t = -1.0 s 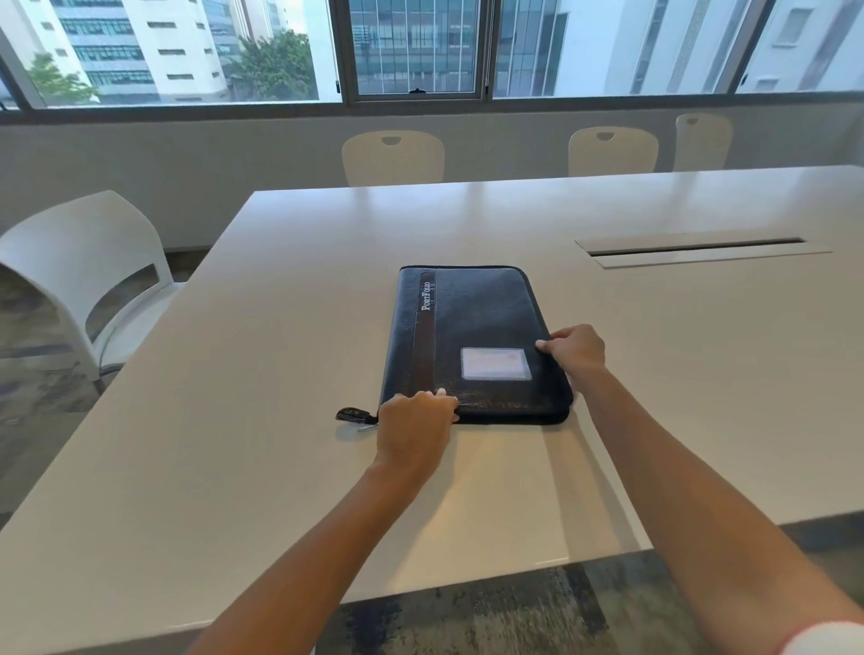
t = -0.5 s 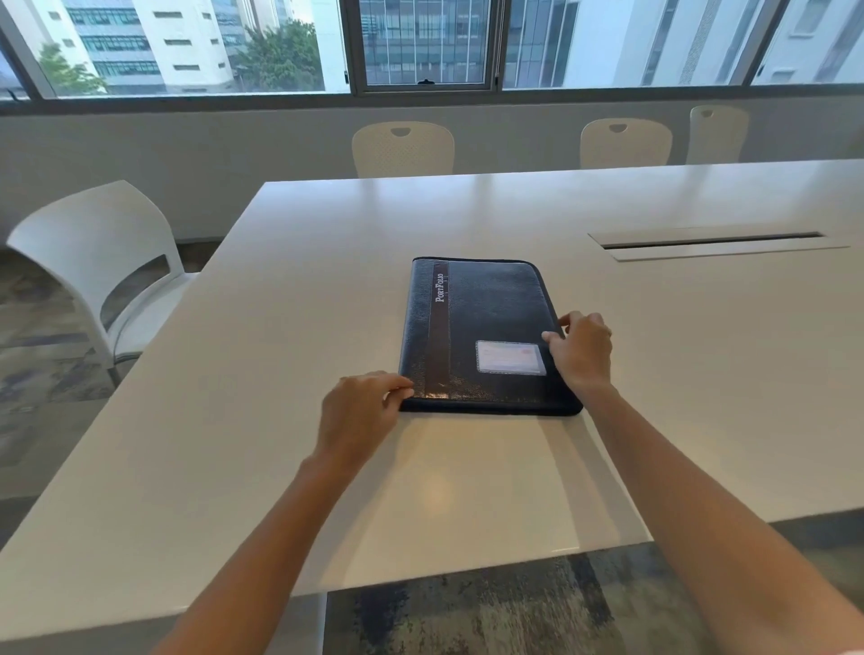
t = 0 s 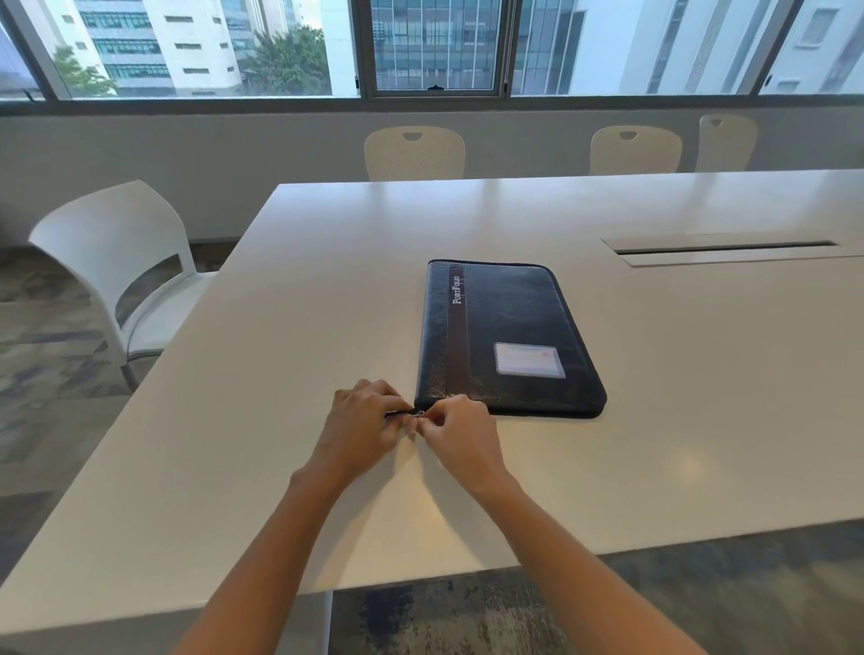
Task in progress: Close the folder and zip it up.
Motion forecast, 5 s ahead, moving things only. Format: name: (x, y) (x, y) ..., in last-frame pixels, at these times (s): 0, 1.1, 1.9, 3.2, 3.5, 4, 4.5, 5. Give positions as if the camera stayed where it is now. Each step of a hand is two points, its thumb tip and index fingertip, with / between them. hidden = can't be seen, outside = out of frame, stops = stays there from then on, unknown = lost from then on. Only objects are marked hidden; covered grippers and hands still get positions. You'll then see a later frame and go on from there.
left hand: (405, 413)/(412, 411) (402, 401)/(406, 408) (530, 406)/(530, 372) (566, 349)/(556, 341) (575, 314)/(577, 301) (576, 316)/(567, 292) (579, 320)/(572, 295) (502, 264)/(489, 262)
right hand: (414, 416)/(420, 424) (528, 415)/(527, 428) (558, 408)/(558, 416) (593, 336)/(588, 335) (591, 334)/(586, 334) (572, 303)/(568, 305) (543, 267)/(543, 268) (542, 266)/(544, 268)

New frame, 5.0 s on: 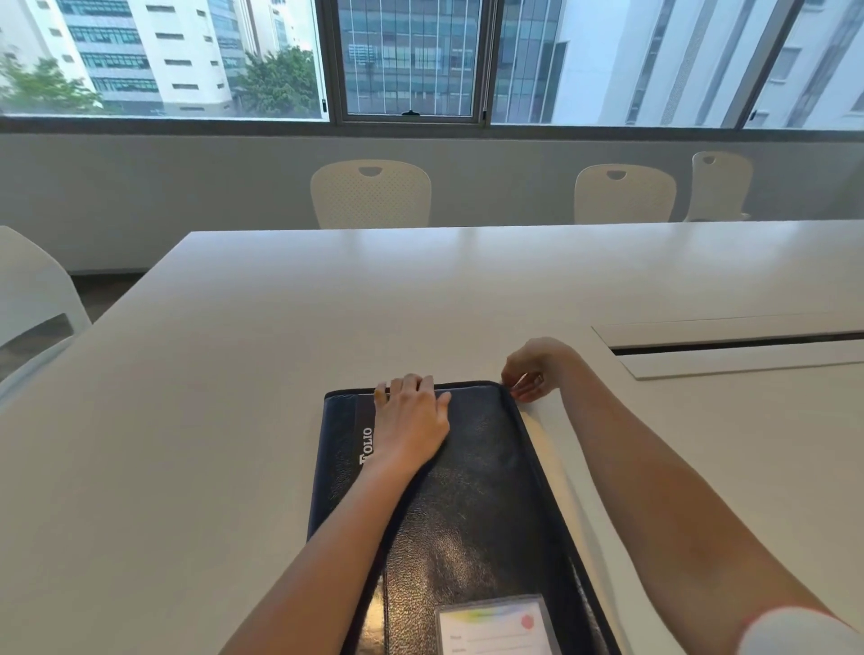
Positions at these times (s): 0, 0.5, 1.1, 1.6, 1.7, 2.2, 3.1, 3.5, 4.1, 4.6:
black zippered portfolio folder: (440, 529) (443, 530) (442, 531) (440, 527) (440, 528) (439, 527) (444, 552) (429, 548) (201, 532) (163, 538)
left hand: (447, 393)/(432, 381) (450, 394)/(434, 379) (416, 403)/(380, 377) (379, 416)/(330, 410) (378, 415)/(329, 409) (368, 421)/(334, 411) (342, 495)/(312, 502) (323, 496)/(295, 492) (79, 487)/(45, 483) (40, 497)/(19, 495)
right hand: (510, 387)/(512, 390) (488, 367)/(487, 374) (420, 373)/(422, 378) (412, 383)/(415, 382) (401, 382)/(401, 379) (334, 376)/(339, 375) (520, 483)/(540, 477) (507, 488)/(521, 478) (299, 461)/(309, 451) (259, 470)/(278, 460)

